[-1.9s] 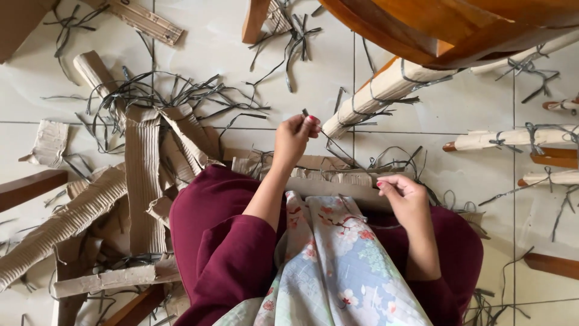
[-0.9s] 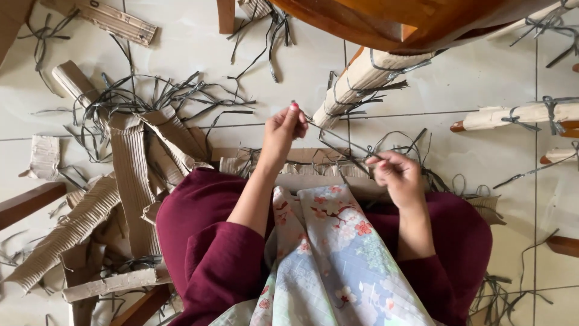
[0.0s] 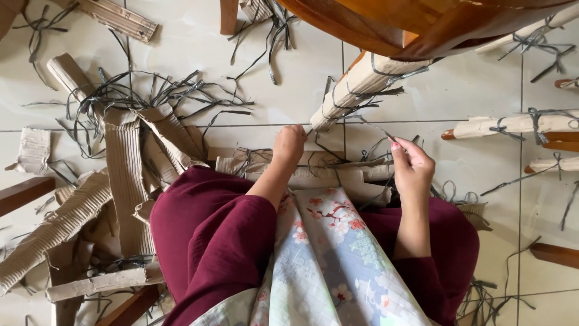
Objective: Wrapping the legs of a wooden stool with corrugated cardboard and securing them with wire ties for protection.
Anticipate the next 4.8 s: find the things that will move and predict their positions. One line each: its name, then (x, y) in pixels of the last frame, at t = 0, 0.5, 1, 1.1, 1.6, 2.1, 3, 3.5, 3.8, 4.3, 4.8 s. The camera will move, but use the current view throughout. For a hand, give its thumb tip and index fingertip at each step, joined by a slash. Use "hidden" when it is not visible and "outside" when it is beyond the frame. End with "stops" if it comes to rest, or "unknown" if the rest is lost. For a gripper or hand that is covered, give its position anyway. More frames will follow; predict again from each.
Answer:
grey tie string: (351, 118) (360, 116) (334, 132) (332, 133) (323, 132) (324, 135) (324, 142) (328, 141) (324, 141) (324, 144) (321, 149)
left hand: (305, 142)/(302, 142) (310, 147)/(309, 138) (299, 121)/(322, 104) (305, 122)/(321, 108) (314, 130)/(311, 128) (318, 141)/(317, 140) (331, 138)/(328, 140) (330, 141)/(325, 139) (326, 148)/(327, 147) (325, 149)/(327, 149) (306, 134)/(313, 136)
right hand: (398, 148)/(394, 138) (404, 142)/(403, 133) (350, 121)/(350, 123) (349, 123)/(348, 123) (331, 138)/(332, 133) (341, 145)/(340, 141) (325, 154)/(317, 153) (330, 142)/(332, 142) (324, 138)/(330, 138) (335, 139)/(332, 144) (337, 147)/(333, 151)

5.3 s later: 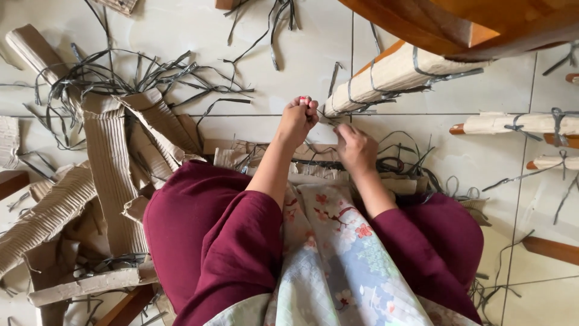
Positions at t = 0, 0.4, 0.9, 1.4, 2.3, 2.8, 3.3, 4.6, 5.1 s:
left hand: (301, 97)/(307, 99) (310, 103)/(316, 106) (328, 108)/(330, 112) (330, 119)/(332, 115) (332, 119)/(329, 116) (332, 121)/(331, 115) (333, 118)/(332, 111) (326, 123)/(331, 117) (329, 115)/(330, 112)
right hand: (337, 130)/(337, 132) (358, 123)/(352, 125) (346, 132)/(350, 126) (342, 133)/(333, 130) (327, 136)/(316, 135) (345, 126)/(348, 120) (330, 121)/(332, 121) (339, 124)/(346, 119) (340, 131)/(337, 128)

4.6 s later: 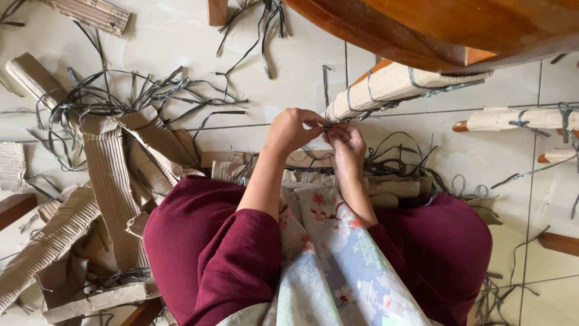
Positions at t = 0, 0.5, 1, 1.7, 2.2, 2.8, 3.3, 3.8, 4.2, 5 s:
round wooden stool: (439, 34) (439, 34) (439, 34) outside outside outside outside outside outside outside
left hand: (317, 131)/(321, 124) (319, 122)/(321, 119) (318, 119)/(320, 115) outside outside (514, 114)/(490, 17) (510, 142)/(525, 51) (352, 4)/outside outside (394, 9)/outside
right hand: (331, 130)/(338, 124) (332, 137)/(329, 134) (334, 146)/(326, 146) (353, 127)/(353, 92) (489, 20)/outside outside outside outside outside (502, 105)/(481, 100)

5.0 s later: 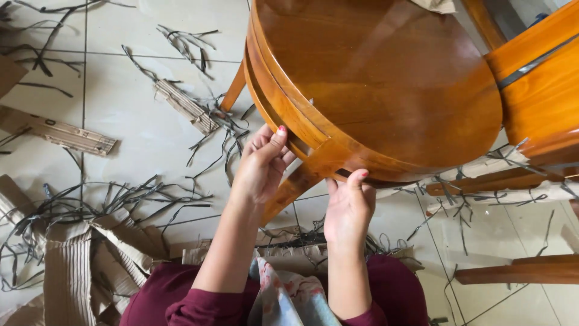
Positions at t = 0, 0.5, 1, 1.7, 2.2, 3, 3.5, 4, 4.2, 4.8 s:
round wooden stool: (366, 95) (359, 86) (361, 86) (356, 149) stops
wide crumpled cardboard piece: hidden hidden hidden hidden hidden hidden (294, 229) (302, 222) (299, 230) (253, 189)
long folded cardboard strip: (289, 257) (289, 257) (289, 257) (289, 257) (282, 236) (285, 240) (289, 245) (299, 245) stops
left hand: (281, 130)/(288, 119) (295, 142)/(296, 125) (301, 146)/(301, 126) (290, 161)/(292, 135) (278, 263)/(278, 250) (267, 239)/(263, 234) (261, 231)/(262, 222) (255, 218)/(221, 209) (269, 215)/(254, 222) (238, 204)/(245, 199)
right hand: (361, 173)/(355, 171) (384, 160)/(369, 164) (391, 166)/(375, 157) (366, 164)/(366, 156) (293, 240)/(295, 229) (291, 248)/(295, 237) (311, 238)/(313, 234) (346, 231)/(344, 227) (342, 236)/(339, 234) (293, 223)/(295, 208)

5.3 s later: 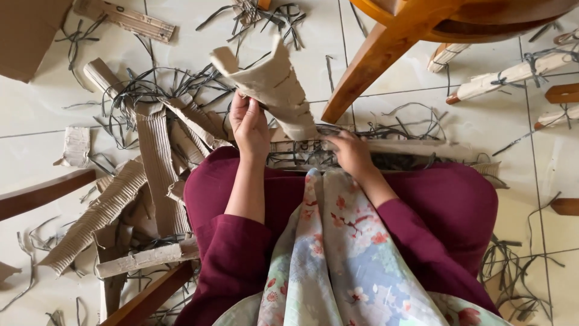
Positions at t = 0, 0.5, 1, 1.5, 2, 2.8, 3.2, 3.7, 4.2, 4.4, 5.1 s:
wide crumpled cardboard piece: (273, 89) (285, 117) (299, 66) (329, 106) (326, 94) (377, 107) (391, 107) (392, 107) (395, 110) (389, 115) (398, 111)
grey tie string: hidden hidden hidden hidden hidden (372, 128) (365, 140) (365, 141) (363, 137) (373, 145) (386, 116)
left hand: (253, 101)/(255, 87) (291, 119)/(282, 104) (282, 75)/(291, 74) (314, 88)/(321, 78) (329, 84)/(305, 56) (338, 110)/(353, 104) (364, 115)/(366, 105) (362, 113)/(365, 112) (356, 119)/(357, 122) (338, 160)/(336, 165) (335, 148)/(349, 125)
right hand: (335, 151)/(326, 139) (328, 145)/(336, 139) (324, 163)/(325, 160) (324, 166)/(317, 158) (325, 162)/(318, 154) (364, 120)/(365, 126) (355, 129)/(355, 145) (352, 160)/(363, 142) (374, 142)/(370, 138) (402, 129)/(396, 128) (405, 126)/(409, 121)

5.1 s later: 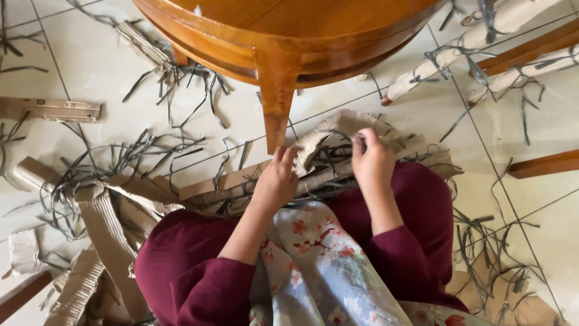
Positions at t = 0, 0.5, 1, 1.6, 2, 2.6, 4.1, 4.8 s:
wide crumpled cardboard piece: (342, 129) (333, 137) (307, 127) (281, 115) (295, 113) (283, 106) (287, 106) (282, 117)
grey tie string: (333, 134) (317, 148) (292, 117) (286, 108) (293, 105) (381, 118) hidden hidden
left hand: (291, 176)/(299, 151) (299, 145)/(296, 141) (292, 160)/(284, 148) (306, 167)/(301, 158) (277, 139)/(273, 134) (287, 111)/(288, 103) (267, 97)/(267, 91) (271, 90)/(266, 84)
right hand: (354, 139)/(357, 134) (345, 148)/(382, 132) (310, 112)/(335, 117) (300, 96)/(317, 102) (308, 105)/(324, 91) (359, 121)/(348, 149) (283, 106)/(307, 78) (284, 97)/(310, 76)

